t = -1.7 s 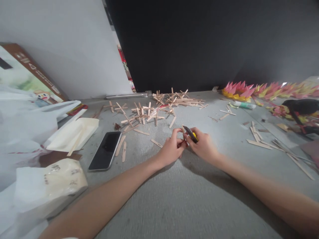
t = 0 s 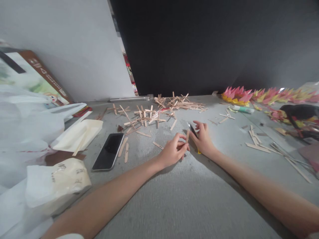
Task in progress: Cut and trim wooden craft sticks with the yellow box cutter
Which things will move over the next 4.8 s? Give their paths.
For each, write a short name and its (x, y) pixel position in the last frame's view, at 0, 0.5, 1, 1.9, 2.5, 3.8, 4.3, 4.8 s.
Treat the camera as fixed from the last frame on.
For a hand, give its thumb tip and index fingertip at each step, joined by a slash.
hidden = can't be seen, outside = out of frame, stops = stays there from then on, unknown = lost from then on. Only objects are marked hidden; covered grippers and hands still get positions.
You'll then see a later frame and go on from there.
yellow and black box cutter: (194, 133) (204, 141) stops
wooden craft stick: (187, 137) (210, 180) (183, 131) (173, 127) (173, 127) hidden (172, 127) (173, 126)
wooden craft stick: (158, 145) (158, 145) (165, 138) (178, 126) (178, 127) hidden hidden hidden
wooden craft stick: (127, 153) (127, 153) (127, 153) (127, 153) (127, 153) (127, 153) (128, 154) (157, 128)
left hand: (189, 146)/(188, 143) (198, 179)/(203, 184) (184, 138)/(183, 135) (179, 132)/(177, 132) (179, 132)/(176, 133) unknown
right hand: (190, 132)/(193, 123) (165, 153)/(165, 149) (183, 127)/(181, 129) (188, 122)/(186, 124) (187, 123)/(185, 125) (140, 147)/(137, 150) (134, 150)/(133, 150) (159, 136)/(161, 137)

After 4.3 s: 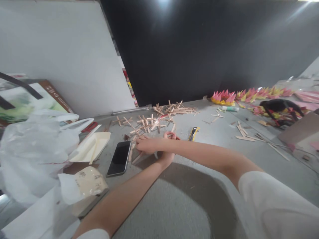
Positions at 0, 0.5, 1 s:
wooden craft stick: (138, 157) (162, 129) (184, 129)
right hand: (142, 153)/(142, 153) (165, 135)/(166, 137) (187, 132)/(185, 134)

